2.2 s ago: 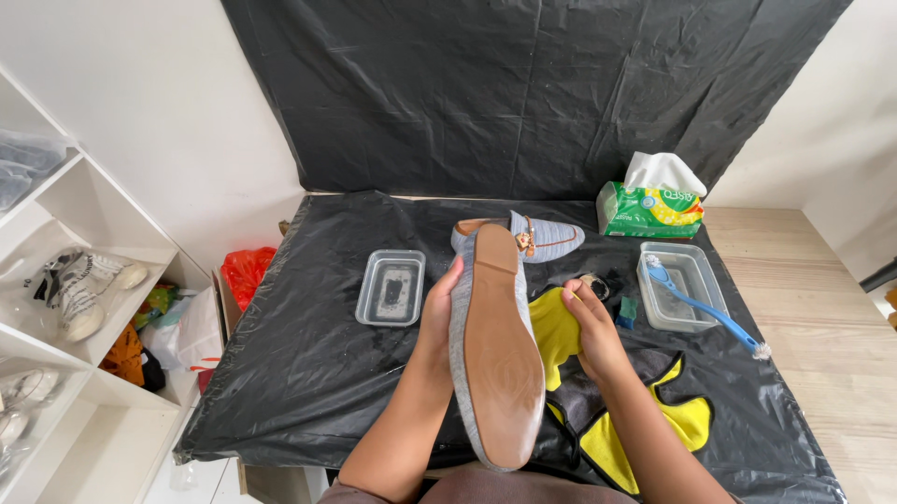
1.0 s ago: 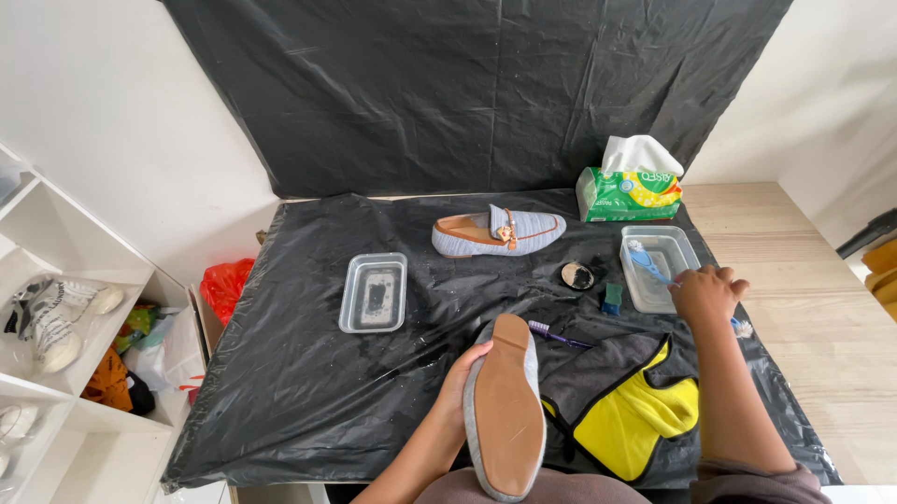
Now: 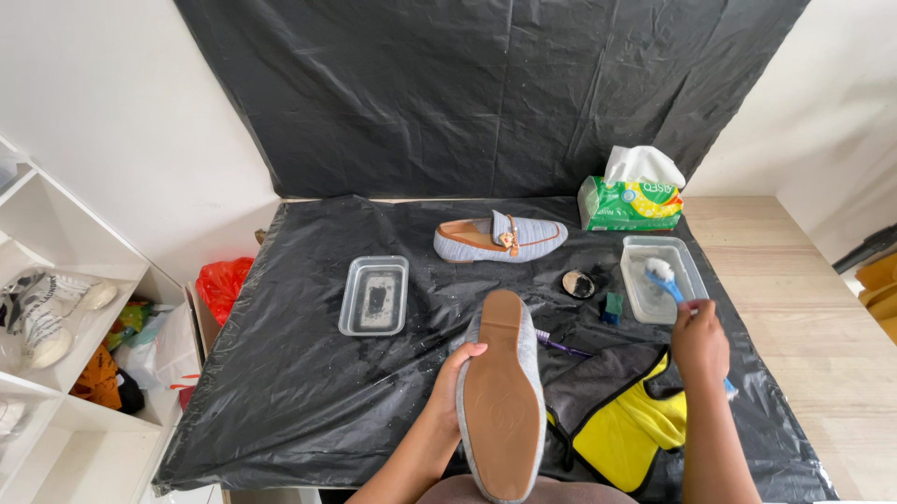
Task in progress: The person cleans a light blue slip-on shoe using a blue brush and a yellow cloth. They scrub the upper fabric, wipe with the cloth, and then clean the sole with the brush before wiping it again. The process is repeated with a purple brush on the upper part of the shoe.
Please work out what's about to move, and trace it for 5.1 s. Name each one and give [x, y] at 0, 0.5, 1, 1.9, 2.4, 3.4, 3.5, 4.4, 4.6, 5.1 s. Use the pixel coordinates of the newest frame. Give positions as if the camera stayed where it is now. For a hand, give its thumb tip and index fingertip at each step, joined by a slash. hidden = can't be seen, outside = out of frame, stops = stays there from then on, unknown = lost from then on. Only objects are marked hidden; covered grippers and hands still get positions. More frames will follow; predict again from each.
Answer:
light blue slip-on shoe: [502, 396] [504, 379] [505, 378] [513, 377] [516, 378] [533, 389] [533, 388] [521, 384] [506, 374] [527, 381]
long blue brush: [687, 315] [684, 324] [686, 321] [644, 320] [582, 336] [574, 341] [573, 338] [560, 332] [588, 329] [562, 331]
left hand: [485, 355]/[503, 361] [484, 338]/[501, 345] [484, 337]/[503, 342] [496, 338]/[518, 336] [494, 362]/[513, 357] [521, 371]/[542, 349] [524, 365]/[542, 344] [508, 364]/[518, 335] [492, 358]/[495, 340] [518, 365]/[531, 336]
right hand: [687, 312]/[690, 322] [687, 327]/[674, 345] [694, 330]/[680, 352] [652, 337]/[633, 338] [584, 339]/[588, 353] [579, 347]/[580, 367] [574, 343]/[576, 361] [557, 336]/[560, 350] [593, 332]/[596, 350] [560, 338]/[566, 351]

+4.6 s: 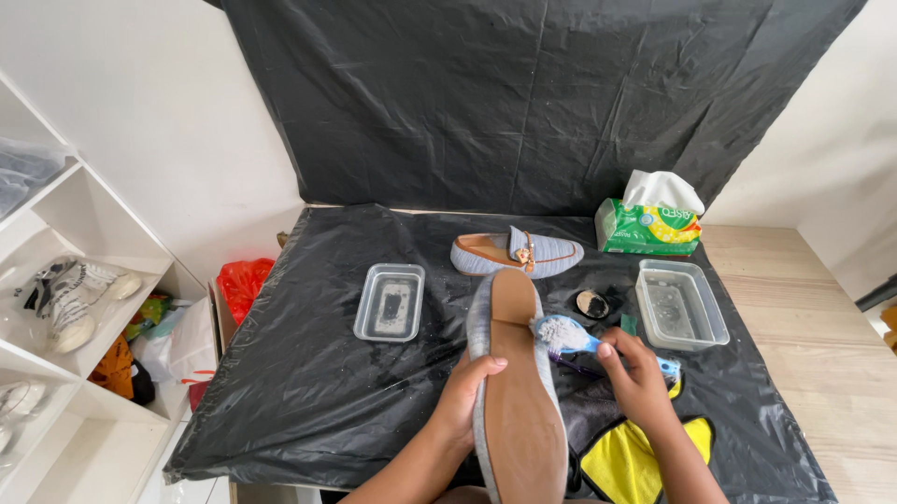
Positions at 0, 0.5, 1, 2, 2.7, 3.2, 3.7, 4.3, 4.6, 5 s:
light blue slip-on shoe: [516, 388] [537, 396] [522, 386] [538, 390] [493, 369] [475, 363] [506, 366] [500, 359] [495, 326] [501, 347]
yellow and grey cloth: [487, 370] [487, 370] [487, 370] [487, 370] [487, 370] [556, 350] [504, 309] [590, 308] [487, 365] [518, 449]
long blue brush: [600, 347] [575, 348] [600, 343] [600, 345] [727, 364] [722, 359] stops
left hand: [503, 370]/[506, 353] [529, 380]/[542, 352] [512, 369]/[520, 348] [531, 370]/[540, 348] [478, 345]/[489, 319] [430, 310]/[483, 317] [495, 339]/[510, 322] [463, 312]/[508, 312] [466, 340]/[501, 337] [466, 308]/[521, 319]
right hand: [605, 352]/[607, 370] [571, 355]/[576, 369] [602, 349]/[604, 362] [608, 354]/[602, 370] [664, 329]/[673, 311] [571, 360]/[575, 349] [523, 323]/[513, 315] [602, 320]/[611, 298] [496, 384]/[503, 372] [517, 449]/[536, 457]

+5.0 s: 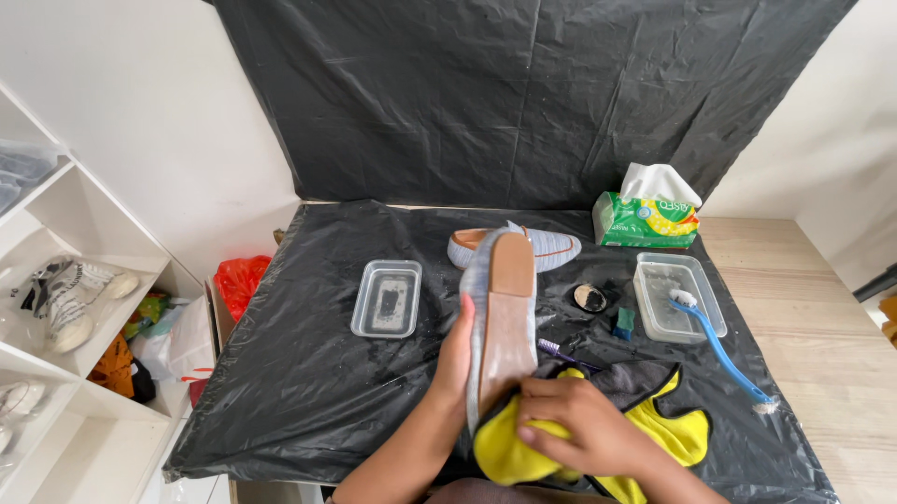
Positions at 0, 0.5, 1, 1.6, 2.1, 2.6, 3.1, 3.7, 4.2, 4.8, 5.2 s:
light blue slip-on shoe: [502, 339] [531, 385] [527, 374] [503, 326] [496, 318] [507, 287] [521, 319] [504, 280] [531, 260] [476, 275] [490, 302]
yellow and grey cloth: [519, 438] [527, 330] [567, 252] [515, 470] [514, 314] [588, 375] [553, 284] [532, 383] [533, 319] [535, 389] [547, 411]
left hand: [468, 300]/[522, 311] [525, 325]/[546, 312] [504, 325]/[547, 324] [465, 301]/[519, 305] [484, 311]/[494, 282] [501, 304]/[510, 268] [536, 328]/[509, 273] [482, 275]/[478, 242] [541, 299]/[544, 283] [429, 257]/[482, 243] [376, 292]/[445, 255]
right hand: [519, 438]/[537, 445] [520, 354]/[521, 340] [561, 263]/[566, 243] [499, 467]/[510, 470] [524, 326]/[531, 321] [612, 368]/[610, 368] [579, 283]/[574, 254] [545, 396]/[540, 414] [547, 322]/[543, 317] [551, 362]/[536, 354] [593, 330]/[565, 333]

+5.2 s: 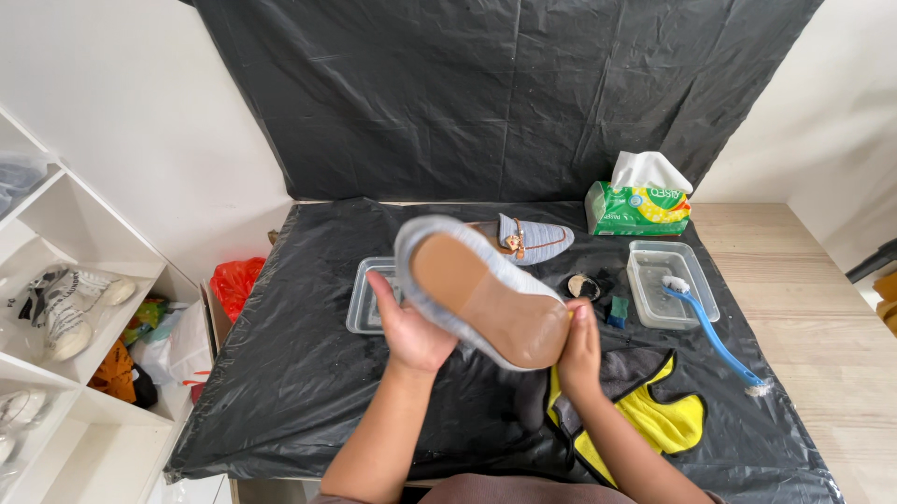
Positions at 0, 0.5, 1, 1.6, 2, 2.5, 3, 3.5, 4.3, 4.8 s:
light blue slip-on shoe: [484, 293] [493, 386] [483, 366] [505, 332] [519, 320] [522, 322] [519, 335] [513, 341] stops
yellow and grey cloth: [541, 396] [554, 281] [546, 307] [519, 408] stops
left hand: [369, 286]/[438, 247] [479, 375]/[484, 405] [503, 346]/[464, 373] [533, 361]/[529, 340] [546, 381]/[540, 346] [555, 384]/[543, 335] [525, 350]/[522, 375] [544, 392]/[534, 345] [542, 388]/[531, 358] [555, 399]/[539, 342]
right hand: [587, 317]/[560, 321] [590, 274]/[580, 283] [565, 300]/[553, 303] [563, 298]/[492, 285] [586, 298]/[518, 263] [566, 291]/[513, 276] [566, 296]/[508, 287] [552, 302]/[503, 291] [561, 304]/[505, 299] [553, 305]/[501, 296]

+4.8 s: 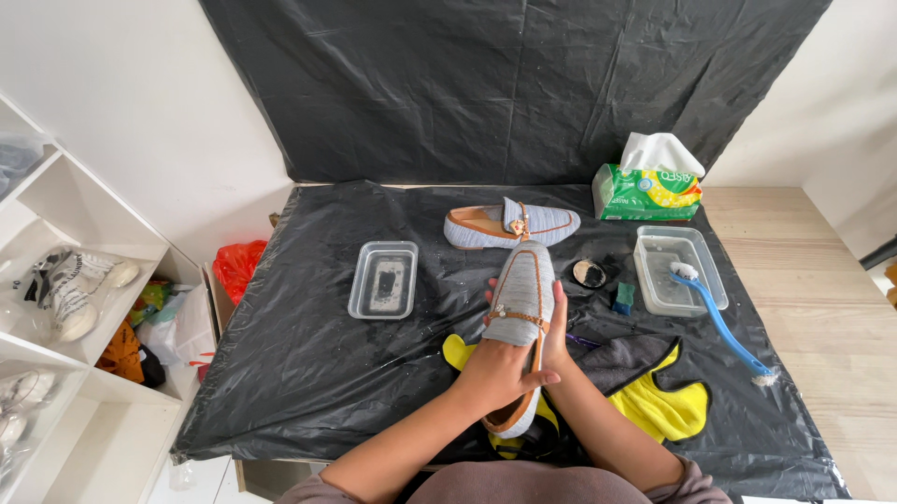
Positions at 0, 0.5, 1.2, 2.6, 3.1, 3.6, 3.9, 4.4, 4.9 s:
light blue slip-on shoe: [517, 329] [511, 330] [518, 327] [478, 318] [494, 343] [497, 343] [497, 353] stops
purple toothbrush: hidden hidden hidden hidden [564, 329] [560, 264] [462, 270] [412, 280] [411, 285]
left hand: [559, 385]/[544, 327] [564, 388]/[530, 324] [541, 327]/[551, 337] [505, 331]/[503, 339] [499, 324]/[497, 330] [470, 304]/[498, 313] [465, 301]/[498, 311] [453, 300]/[494, 304] [451, 300]/[492, 304]
right hand: [559, 290]/[506, 281] [550, 291]/[500, 281] [562, 286]/[508, 280] [521, 294]/[527, 292] [579, 345]/[592, 331] [576, 289]/[572, 279] [487, 299]/[483, 284] [429, 284]/[426, 274] [417, 286]/[419, 285]

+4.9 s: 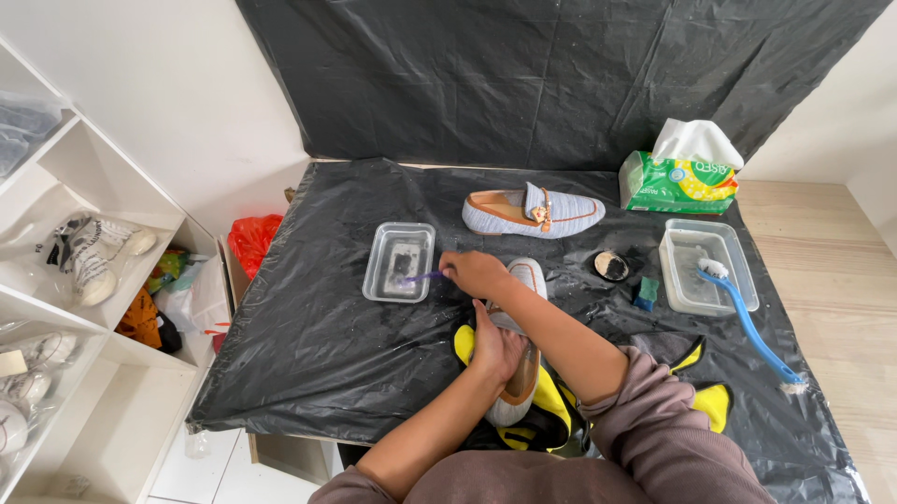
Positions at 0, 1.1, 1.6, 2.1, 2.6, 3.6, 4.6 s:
purple toothbrush: [432, 274] [432, 265] [429, 264] [430, 265] [431, 268] [445, 253] [557, 321]
left hand: [473, 292]/[514, 298] [475, 293]/[513, 294] [476, 292]/[509, 298] [462, 303]/[500, 307] [460, 300]/[501, 303] [454, 301]/[509, 293] [477, 360]/[526, 318]
right hand: [438, 276]/[440, 275] [445, 272]/[439, 265] [441, 271]/[435, 265] [442, 271]/[439, 265] [442, 274]/[437, 266] [470, 273]/[460, 261] [590, 349]/[586, 353]

